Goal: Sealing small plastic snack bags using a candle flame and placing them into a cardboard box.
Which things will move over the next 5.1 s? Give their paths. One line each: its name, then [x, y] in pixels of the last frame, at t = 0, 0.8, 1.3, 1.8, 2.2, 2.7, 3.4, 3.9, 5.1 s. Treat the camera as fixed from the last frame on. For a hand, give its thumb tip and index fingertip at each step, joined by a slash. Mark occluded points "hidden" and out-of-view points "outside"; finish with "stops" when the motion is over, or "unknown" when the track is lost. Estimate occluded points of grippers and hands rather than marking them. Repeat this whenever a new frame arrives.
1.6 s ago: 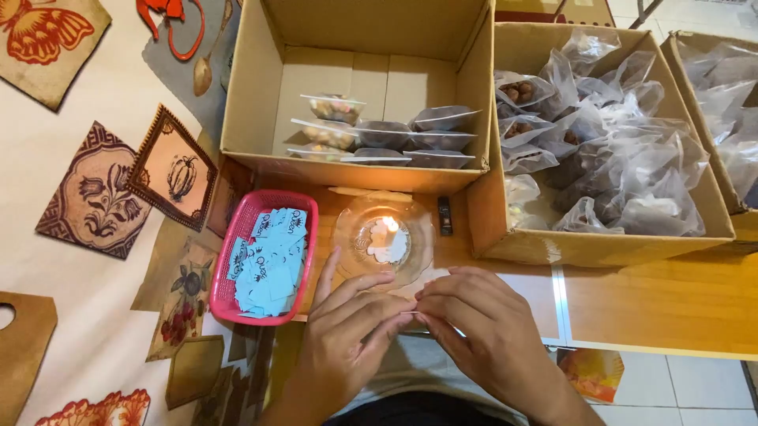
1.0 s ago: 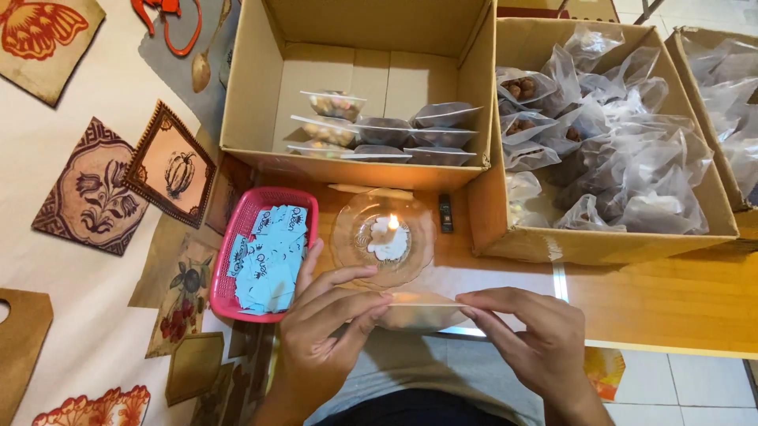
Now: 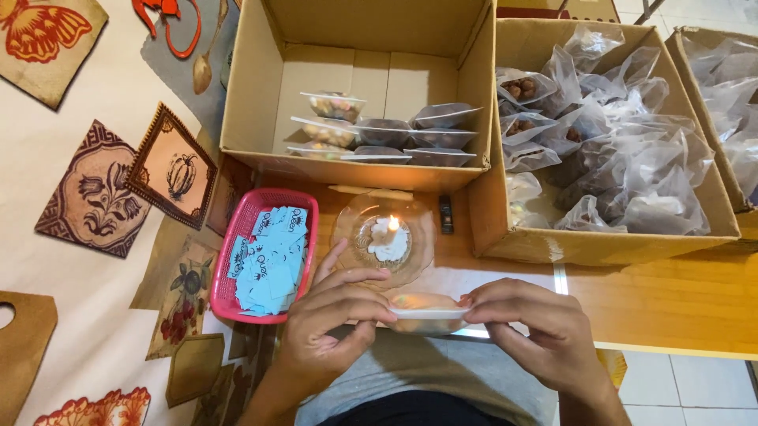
clear bag of colorful snacks with blue label: [426, 314] [423, 305] [429, 310] [414, 308] [412, 308] [427, 311] [439, 310] [426, 311] [438, 304]
left hand: [379, 314]/[395, 321] [386, 306]/[390, 304] [410, 313]/[412, 316] [408, 313]/[409, 308] [384, 305]/[392, 294] [387, 307]/[400, 302] [410, 334]/[407, 316] [394, 310]/[396, 306] [396, 294]/[396, 304]
right hand: [484, 314]/[468, 323] [469, 296]/[468, 297] [427, 333]/[424, 295] [416, 306]/[420, 298] [450, 300]/[450, 293] [481, 307]/[471, 312] [488, 303]/[472, 307] [469, 313]/[460, 309] [440, 247]/[443, 255]

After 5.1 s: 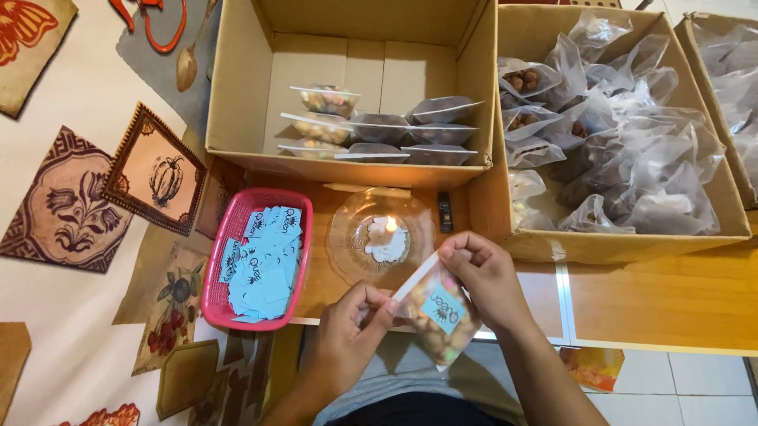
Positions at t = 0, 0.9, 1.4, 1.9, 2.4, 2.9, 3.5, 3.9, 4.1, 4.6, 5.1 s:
clear bag of colorful snacks with blue label: [439, 311] [415, 279] [418, 259] [421, 250] [416, 254] [408, 264] [401, 273] [406, 278] [416, 272] [423, 252] [424, 245]
left hand: [396, 303]/[396, 313] [372, 267]/[376, 278] [380, 260]/[380, 270] [382, 250]/[382, 261] [373, 255]/[378, 263] [368, 265]/[368, 276] [361, 276]/[361, 287] [368, 280]/[366, 291] [376, 272]/[377, 284] [382, 247]/[386, 257] [384, 241]/[390, 246]
right hand: [441, 251]/[444, 258] [422, 229]/[419, 232] [413, 210]/[413, 219] [417, 202]/[418, 211] [414, 205]/[410, 211] [406, 216]/[404, 221] [397, 224]/[395, 230] [406, 228]/[403, 237] [421, 222]/[418, 234] [436, 205]/[430, 211] [439, 200]/[434, 206]

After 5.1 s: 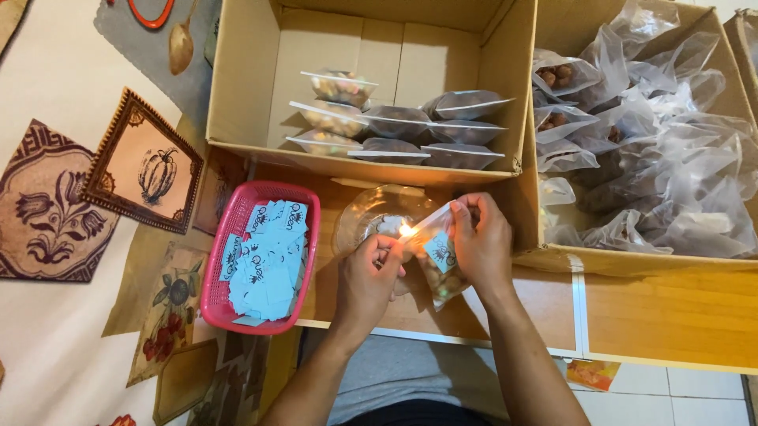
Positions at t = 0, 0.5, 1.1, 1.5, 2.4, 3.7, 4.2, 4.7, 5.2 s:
clear bag of colorful snacks with blue label: [439, 254] [437, 253] [429, 260] [422, 263] [428, 311] [417, 352] [422, 360] [420, 354] [410, 338]
left hand: [398, 249]/[403, 254] [395, 244]/[400, 250] [385, 252]/[387, 261] [379, 254]/[383, 259] [395, 320]/[393, 313] [385, 343]/[388, 331] [389, 356]/[397, 327] [423, 357]/[416, 354] [384, 303]/[387, 301]
right hand: [457, 205]/[452, 211] [454, 204]/[451, 210] [444, 208]/[442, 213] [438, 210]/[434, 214] [482, 299]/[478, 300] [450, 343]/[448, 338] [444, 357]/[444, 360] [439, 362]/[437, 357] [430, 310]/[426, 314]

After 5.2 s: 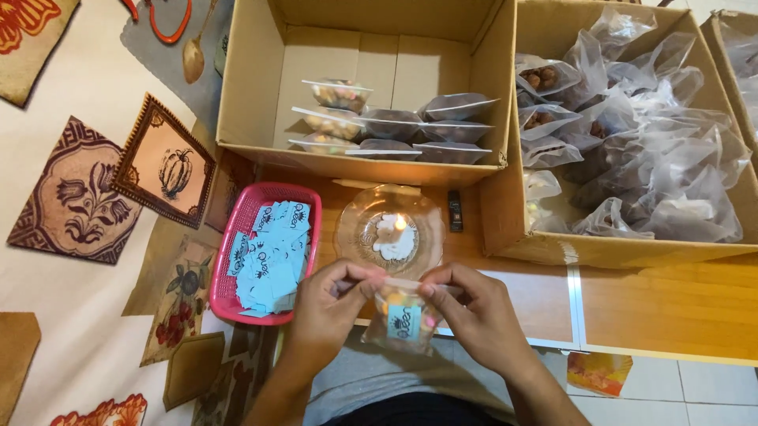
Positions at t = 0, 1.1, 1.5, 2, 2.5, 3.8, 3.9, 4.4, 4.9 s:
clear bag of colorful snacks with blue label: [404, 316] [384, 264] [391, 266] [396, 273] [401, 279] [389, 268] [393, 276] [413, 311] [410, 320]
left hand: [380, 284]/[383, 283] [372, 215]/[377, 224] [380, 219]/[383, 225] [391, 226]/[389, 235] [397, 231]/[397, 243] [374, 225]/[380, 232] [377, 234]/[380, 233] [399, 295]/[400, 295] [423, 322]/[423, 289]
right hand: [423, 289]/[419, 295] [413, 237]/[409, 245] [422, 241]/[417, 251] [428, 249]/[423, 257] [432, 257]/[427, 265] [418, 246]/[415, 252] [418, 254]/[417, 258] [428, 302]/[428, 300] [432, 316]/[423, 310]

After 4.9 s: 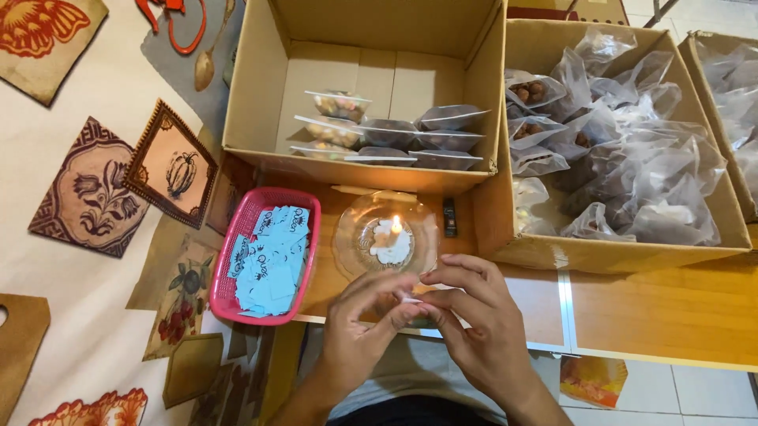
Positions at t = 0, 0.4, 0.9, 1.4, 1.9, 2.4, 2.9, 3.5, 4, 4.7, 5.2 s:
clear bag of colorful snacks with blue label: [405, 309] [402, 309] [409, 313] [406, 313] [404, 293] [418, 265] [419, 253] [405, 258] [396, 266] [399, 286] [406, 288]
left hand: [417, 310]/[417, 280] [406, 304]/[410, 318] [395, 305]/[401, 301] [378, 282]/[380, 291] [370, 263]/[367, 278] [379, 251]/[380, 259] [378, 235]/[379, 249] [363, 240]/[368, 253] [355, 253]/[356, 268] [357, 277]/[355, 291] [387, 283]/[390, 280]
right hand: [425, 304]/[418, 299] [416, 313]/[413, 308] [428, 307]/[429, 300] [446, 283]/[447, 285] [434, 259]/[430, 266] [431, 222]/[428, 232] [431, 210]/[428, 214] [418, 216]/[414, 221] [404, 222]/[404, 230] [402, 237]/[406, 255] [421, 270]/[422, 261]

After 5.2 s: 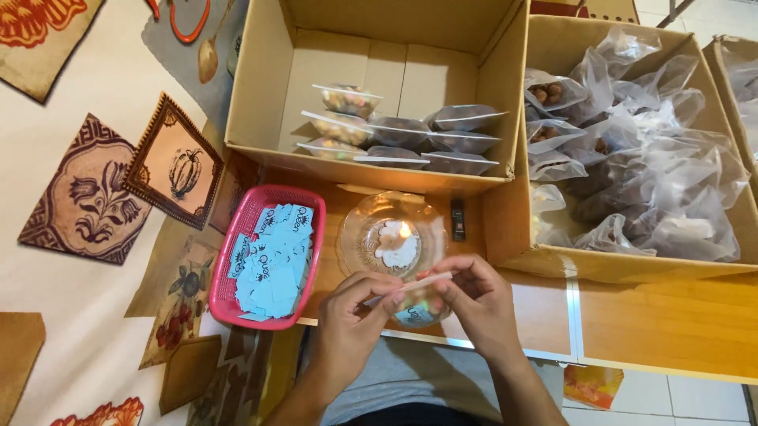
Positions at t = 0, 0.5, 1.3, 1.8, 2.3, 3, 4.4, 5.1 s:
clear bag of colorful snacks with blue label: [420, 301] [426, 321] [418, 326] [410, 318] [392, 270] [386, 266] [413, 282] [396, 268]
left hand: [401, 296]/[404, 293] [416, 316]/[418, 320] [415, 311]/[409, 315] [402, 293]/[399, 294] [393, 249]/[382, 235] [388, 245]/[364, 221] [422, 263]/[401, 237] [399, 248]/[375, 224]
right hand: [435, 282]/[437, 272] [439, 308]/[428, 289] [443, 313]/[448, 321] [440, 304]/[431, 292] [418, 242]/[418, 252] [418, 241]/[414, 247] [451, 262]/[450, 270] [430, 246]/[426, 252]

